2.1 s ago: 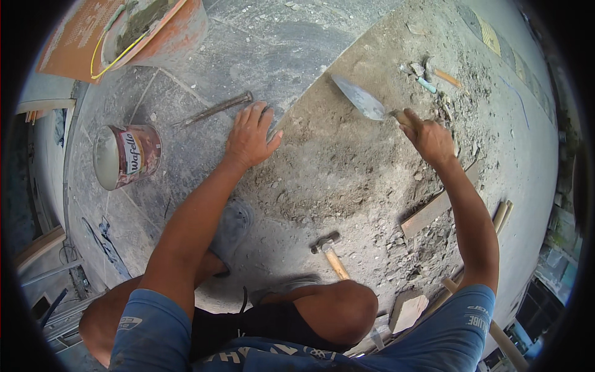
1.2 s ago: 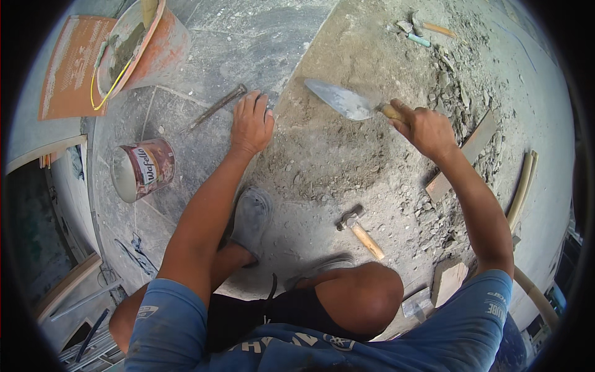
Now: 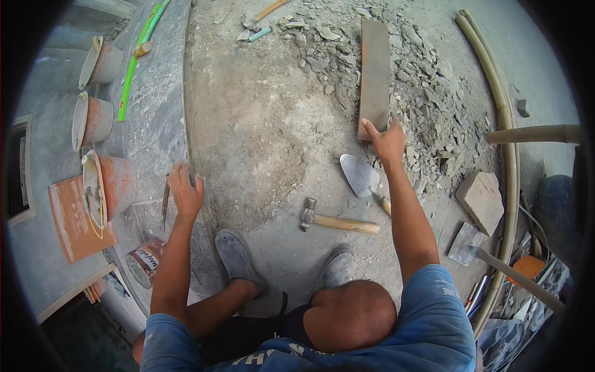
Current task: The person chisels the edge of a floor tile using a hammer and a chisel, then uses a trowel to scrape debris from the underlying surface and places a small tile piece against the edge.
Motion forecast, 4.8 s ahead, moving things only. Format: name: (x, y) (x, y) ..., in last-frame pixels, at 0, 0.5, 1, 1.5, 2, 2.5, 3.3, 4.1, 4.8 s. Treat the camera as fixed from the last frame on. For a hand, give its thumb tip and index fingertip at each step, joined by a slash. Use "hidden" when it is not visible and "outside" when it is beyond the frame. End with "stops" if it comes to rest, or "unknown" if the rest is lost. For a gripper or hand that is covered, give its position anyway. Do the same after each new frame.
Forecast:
long narrow tile strip: (375, 77) (356, 72) (206, 95) (195, 100) (198, 105) (197, 105) (206, 118) (200, 121) (201, 124)
left hand: (191, 178)/(182, 166) (214, 185)/(202, 170) (208, 177)/(191, 164) (209, 178)/(192, 164) (208, 177)/(194, 162) (201, 162)/(193, 145) (208, 155)/(214, 156) (199, 153)/(203, 156) (193, 154)/(205, 159)
right hand: (364, 126)/(392, 119) (349, 106)/(358, 105) (209, 121)/(214, 113) (195, 129)/(205, 122) (193, 125)/(204, 111) (191, 98)/(200, 88) (195, 54)/(198, 46) (191, 59)/(194, 48) (191, 58)/(195, 49)

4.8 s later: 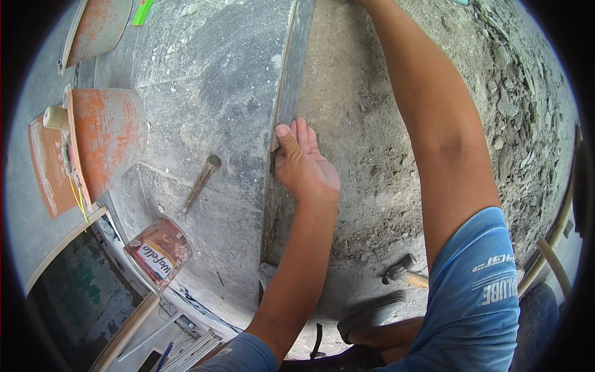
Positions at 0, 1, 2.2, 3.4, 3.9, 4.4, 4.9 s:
long narrow tile strip: (294, 65) (293, 43) (295, 55) (355, 68) (511, 213) (506, 219) (512, 229)
steel chisel: (201, 183) (201, 183) (201, 183) (201, 183) (196, 166) (280, 303) (346, 287)
ball-peen hammer with wooden handle: (414, 278) (414, 278) (414, 278) (414, 278) (414, 278) (414, 278) (409, 265)
left hand: (275, 126)/(282, 127) (270, 125)/(280, 138) (276, 125)/(287, 134) (345, 166)/(340, 158) (202, 167)/(193, 156) (294, 304)/(296, 291) (365, 292)/(347, 282)

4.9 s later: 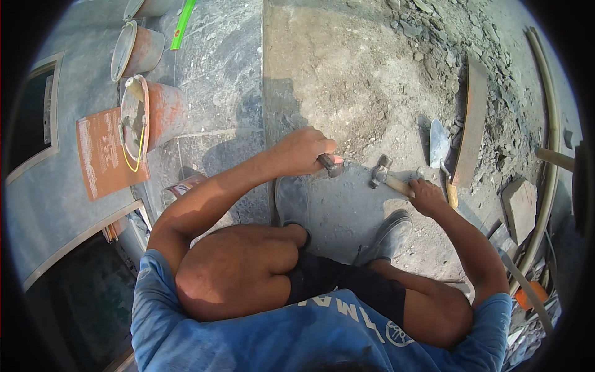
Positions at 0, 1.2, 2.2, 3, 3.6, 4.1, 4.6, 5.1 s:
steel chisel: (321, 158) (285, 96) (287, 102) (285, 93) (289, 96) (292, 86) (297, 94) (292, 92)
ball-peen hammer with wooden handle: (400, 186) (405, 139) (421, 141) (425, 198) (471, 134) (336, 141) (400, 144) (369, 138)
left hand: (337, 163)/(321, 156) (311, 90)/(299, 95) (310, 96)/(298, 104) (311, 86)/(299, 94) (321, 96)/(309, 101) (317, 76)/(304, 85) (325, 90)/(315, 94) (319, 85)/(306, 90)
right hand: (409, 201)/(413, 184) (378, 161)/(381, 146) (405, 156)/(391, 142) (481, 267)/(461, 205) (481, 142)/(457, 130) (327, 151)/(330, 161) (368, 132)/(369, 137) (336, 130)/(339, 138)

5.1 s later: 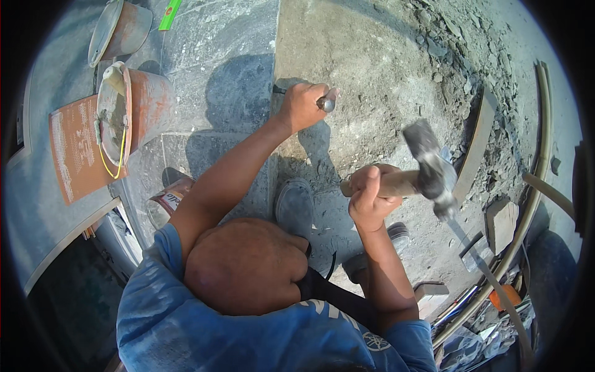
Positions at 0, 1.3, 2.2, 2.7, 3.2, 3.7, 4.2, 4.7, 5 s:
steel chisel: (303, 98) (294, 88) (318, 115) (300, 91) (305, 85) (309, 74) (301, 42) (300, 37) (296, 40)
ball-peen hammer with wooden handle: (405, 182) (398, 158) (422, 152) (364, 162) (363, 147) (413, 143) (507, 154) (488, 156) (401, 98)
left hand: (334, 94)/(319, 98) (319, 78)/(308, 87) (346, 110)/(331, 117) (326, 83)/(313, 89) (333, 78)/(319, 86) (338, 69)/(322, 75) (331, 35)/(316, 43) (329, 30)/(316, 37) (326, 30)/(310, 40)
right hand: (371, 168)/(368, 172) (354, 155)/(356, 163) (394, 156)/(398, 165) (334, 160)/(338, 169) (347, 151)/(351, 157) (390, 144)/(390, 157) (451, 115)/(445, 125) (448, 102)/(437, 109) (365, 99)/(367, 109)

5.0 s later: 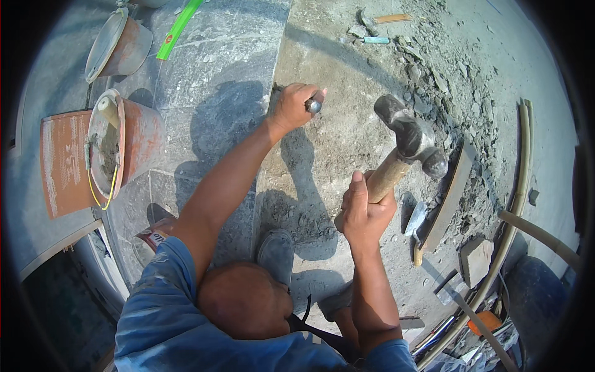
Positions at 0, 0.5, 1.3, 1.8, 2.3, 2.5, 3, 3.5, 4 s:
steel chisel: (297, 98) (292, 97) (293, 106) (291, 368) outside outside (290, 301) (213, 204) (226, 199)
ball-peen hammer with wooden handle: (389, 172) (380, 169) (371, 167) (400, 260) (374, 259) (374, 262) (367, 253) (374, 261) (374, 261)
right hand: (356, 176)/(357, 184) (350, 176)/(352, 183) (353, 177)/(356, 183) (395, 274)/(400, 274) (368, 270)/(371, 269) (367, 273)/(368, 272) (366, 269)/(373, 262) (440, 227)/(452, 226) (436, 224)/(438, 222)

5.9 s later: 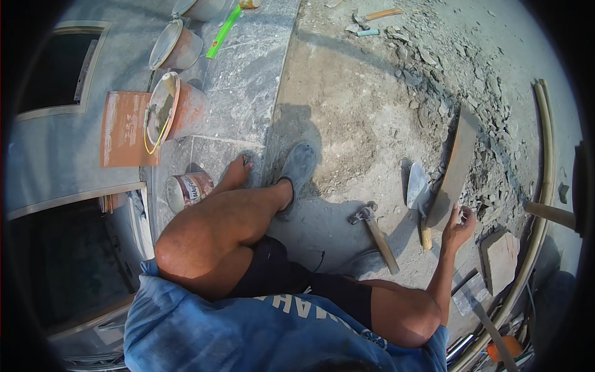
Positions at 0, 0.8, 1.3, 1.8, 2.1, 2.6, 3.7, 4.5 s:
steel chisel: (242, 167) (271, 179) (300, 176) (304, 173) (306, 157) (307, 162) (306, 165) (302, 165)
ball-peen hammer with wooden handle: (377, 236) (382, 239) (393, 233) (327, 228) (235, 308) (249, 338) (297, 285) (288, 327)
left hand: (251, 164)/(245, 159) (280, 191)/(279, 188) (318, 200)/(305, 192) (321, 173)/(307, 176) (324, 154)/(312, 160) (323, 162)/(312, 167) (323, 167)/(311, 169) (319, 169)/(306, 170)
right hand: (452, 207)/(460, 211) (373, 247)/(375, 248) (373, 249)/(383, 242) (303, 234)/(311, 238) (233, 279)/(271, 258) (265, 276)/(280, 279) (287, 256)/(290, 261) (286, 263)/(291, 270)

